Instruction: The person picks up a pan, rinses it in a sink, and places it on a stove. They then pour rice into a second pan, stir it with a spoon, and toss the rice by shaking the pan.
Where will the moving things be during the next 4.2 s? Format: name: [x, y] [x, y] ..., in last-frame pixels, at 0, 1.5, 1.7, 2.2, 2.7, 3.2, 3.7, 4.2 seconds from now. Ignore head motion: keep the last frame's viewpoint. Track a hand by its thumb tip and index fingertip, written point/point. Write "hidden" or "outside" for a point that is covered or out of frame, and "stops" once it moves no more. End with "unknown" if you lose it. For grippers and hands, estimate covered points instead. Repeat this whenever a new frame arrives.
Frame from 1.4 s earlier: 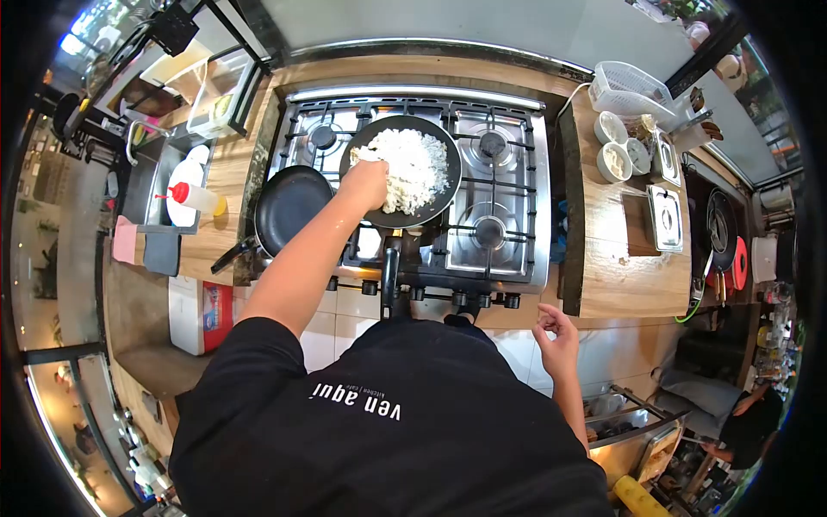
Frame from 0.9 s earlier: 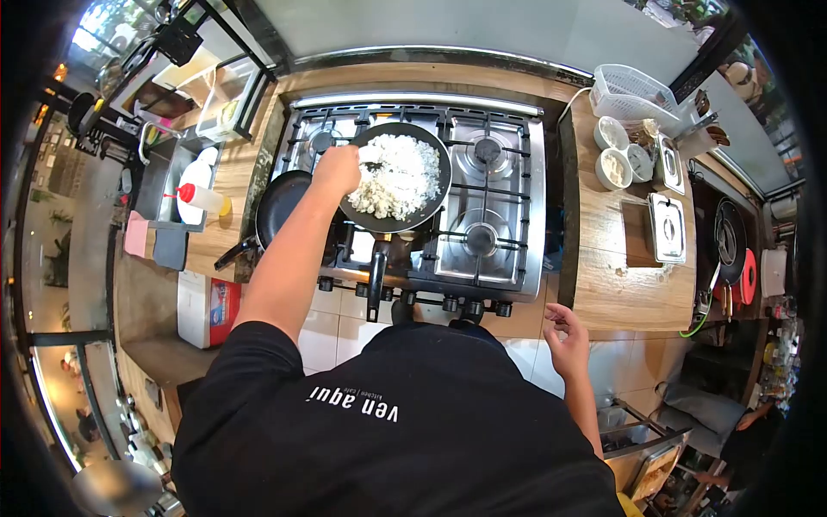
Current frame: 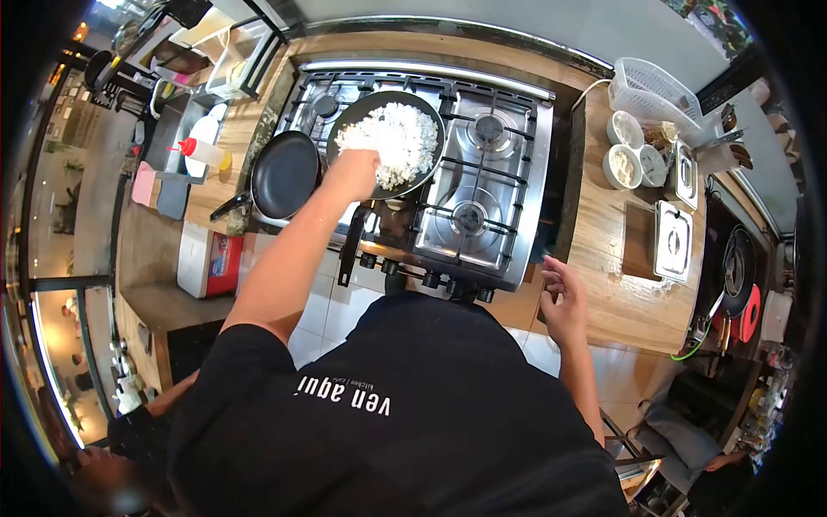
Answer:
white plastic rice spoon: [384, 158] [346, 125] [364, 133] [388, 135] [400, 154] [402, 129] [402, 152] [356, 124]
left hand: [373, 162]/[377, 160] [327, 134]/[335, 128] [345, 144]/[349, 137] [377, 140]/[376, 140] [385, 165]/[390, 161] [390, 135]/[394, 132] [382, 161]/[390, 158] [339, 133]/[345, 128]
right hand: [545, 287]/[547, 258] [345, 233]/[340, 249] [344, 232]/[341, 248] [352, 235]/[347, 253] [351, 234]/[348, 252] [350, 234]/[347, 251] [345, 229]/[339, 249] [345, 229]/[340, 246]

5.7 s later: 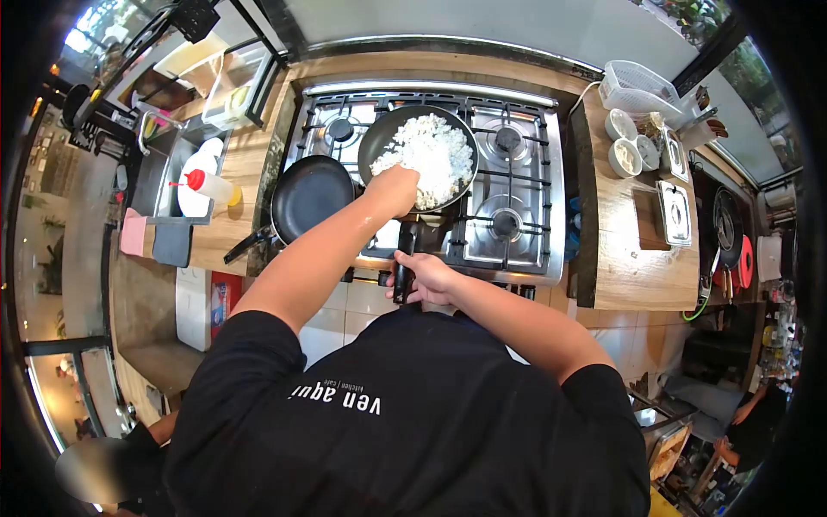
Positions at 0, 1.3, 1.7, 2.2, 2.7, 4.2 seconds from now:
white plastic rice spoon: [424, 178] [437, 147] [417, 121] [374, 112] [408, 145] [392, 162]
left hand: [402, 189]/[406, 185] [421, 154]/[420, 153] [408, 131]/[409, 131] [359, 114]/[360, 113] [392, 158]/[395, 153] [376, 171]/[377, 169]
right hand: [397, 248]/[393, 267] [414, 250]/[413, 270] [412, 250]/[409, 271] [405, 251]/[402, 265] [407, 251]/[403, 265] [412, 265]/[409, 269]

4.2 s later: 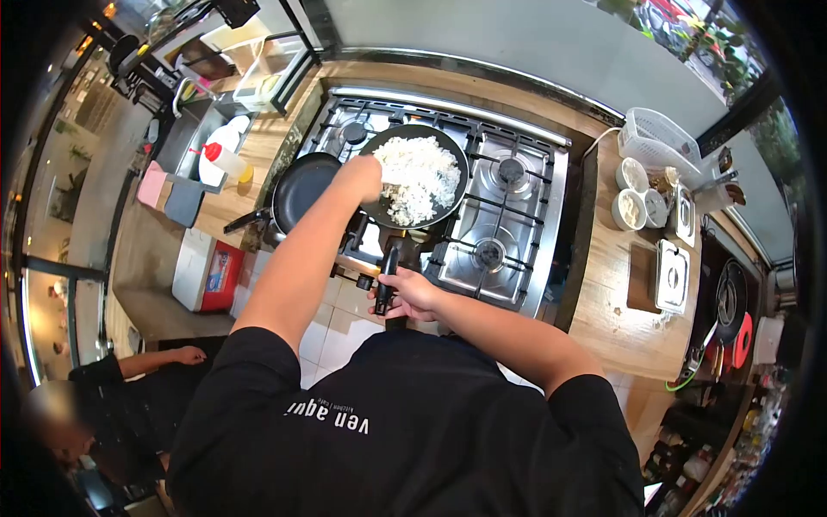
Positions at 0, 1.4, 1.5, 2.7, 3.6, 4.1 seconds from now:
black frying pan with rice: [412, 176] [411, 172] [412, 173] [398, 169] [394, 171] [418, 175]
white plastic rice spoon: [388, 172] [443, 165] [442, 163] [415, 194] [400, 154] [418, 166]
left hand: [371, 178]/[374, 176] [425, 170]/[430, 167] [427, 172]/[432, 170] [393, 203]/[396, 200] [382, 161]/[386, 159] [409, 165]/[408, 167]

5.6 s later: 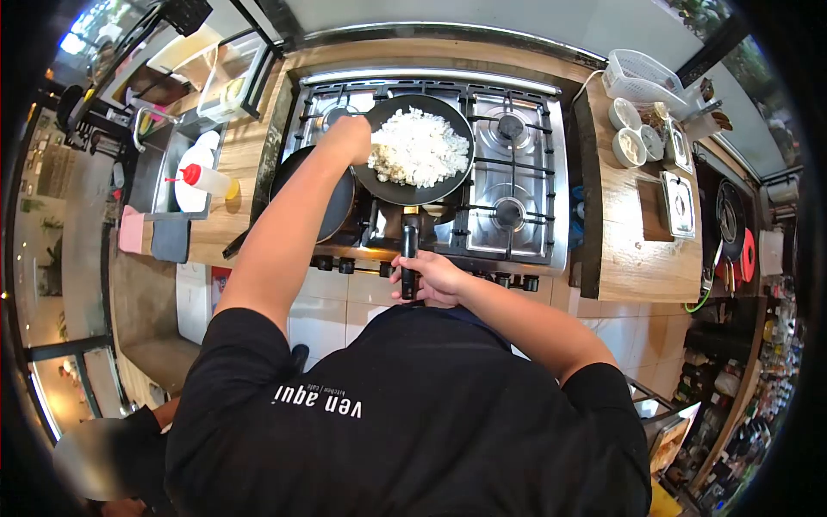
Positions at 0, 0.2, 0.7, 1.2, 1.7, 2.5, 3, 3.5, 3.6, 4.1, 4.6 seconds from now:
black frying pan with rice: [413, 150] [407, 150] [410, 155] [424, 166] [419, 146] [432, 114] [428, 120] [429, 144] [429, 150] [428, 177] [421, 152]
white plastic rice spoon: [372, 140] [381, 144] [366, 181] [504, 232] [570, 258] [562, 258] [556, 256] [553, 259] [546, 260] [508, 261] [449, 222]
left hand: [358, 141]/[363, 139] [357, 158]/[359, 152] [351, 197]/[351, 185] [439, 270]/[417, 244] [434, 207]/[429, 234] [457, 199]/[448, 223] [453, 239]/[449, 256] [444, 269]/[441, 285] [441, 272]/[435, 281] [424, 305]/[417, 303] [416, 267]/[403, 234]
right hand: [400, 256]/[395, 262] [401, 238]/[397, 247] [405, 245]/[398, 251] [503, 250]/[492, 248] [566, 273]/[557, 274] [562, 273]/[551, 274] [555, 270]/[545, 271] [552, 271]/[542, 273] [546, 274]/[536, 276] [510, 277]/[500, 280] [445, 236]/[433, 231]

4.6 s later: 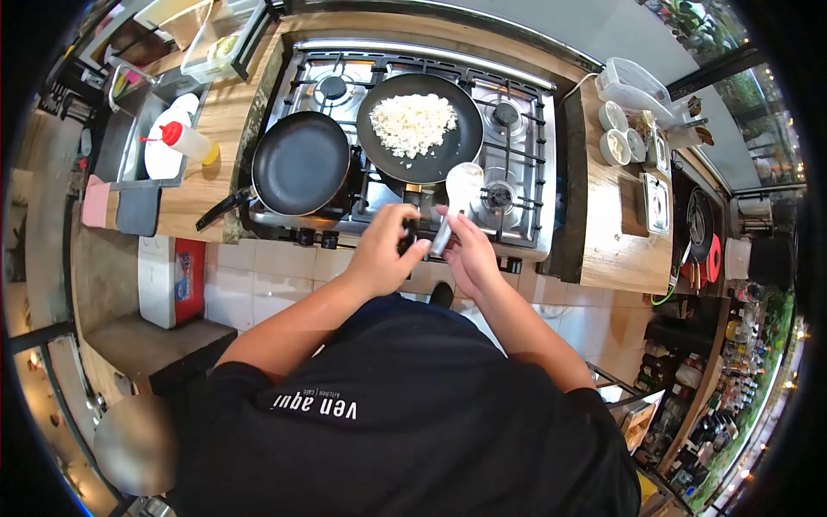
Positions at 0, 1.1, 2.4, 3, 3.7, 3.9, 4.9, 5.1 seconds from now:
white plastic rice spoon: [457, 198] [442, 130] [410, 101] [433, 106] [424, 92] [394, 111] [426, 98] [428, 104]
left hand: [425, 241]/[414, 206] [432, 130]/[425, 133] [397, 106]/[397, 107] [421, 114]/[419, 116] [418, 98]/[416, 101] [391, 109]/[386, 112] [412, 107]/[412, 105] [410, 104]/[414, 101]
right hand: [453, 212]/[439, 206] [415, 267]/[410, 264] [477, 247]/[474, 243] [478, 224]/[472, 226] [472, 224]/[468, 227] [480, 220]/[475, 223] [431, 247]/[425, 244] [409, 233]/[407, 242]

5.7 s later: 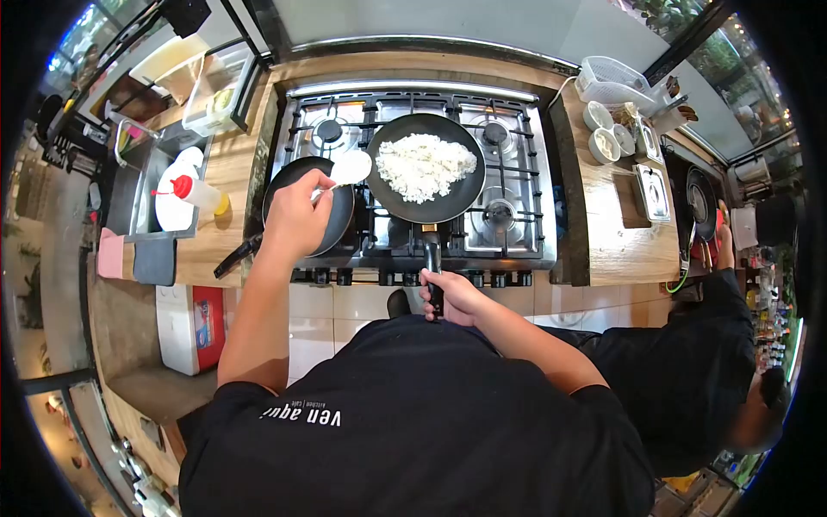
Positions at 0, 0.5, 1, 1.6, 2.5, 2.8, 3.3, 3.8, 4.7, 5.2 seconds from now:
black frying pan with rice: [425, 168] [421, 152] [454, 155] [499, 122] stops
empty black frying pan: [309, 206] [309, 206] [309, 206] [309, 206] [385, 179] [406, 156] stops
white plastic rice spoon: [344, 173] [346, 31] [377, 160] [241, 114] [352, 219] [393, 195] [338, 225] [202, 247] [278, 313] hidden
left hand: [329, 189]/[328, 183] [329, 75]/[324, 71] [359, 183]/[356, 178] [239, 138]/[236, 137] [360, 252]/[342, 249] [408, 229]/[388, 227] [343, 241]/[337, 250] [207, 258]/[203, 258] [392, 213]/[378, 188] [544, 340]/[546, 334]
right hand: [425, 266]/[426, 280] [449, 239]/[450, 252] [497, 240]/[495, 253] [555, 228]/[548, 228] [526, 327]/[524, 328] [528, 317]/[524, 319] [529, 314]/[521, 317] [496, 339]/[497, 335] [512, 409]/[503, 419] [558, 402]/[559, 387]

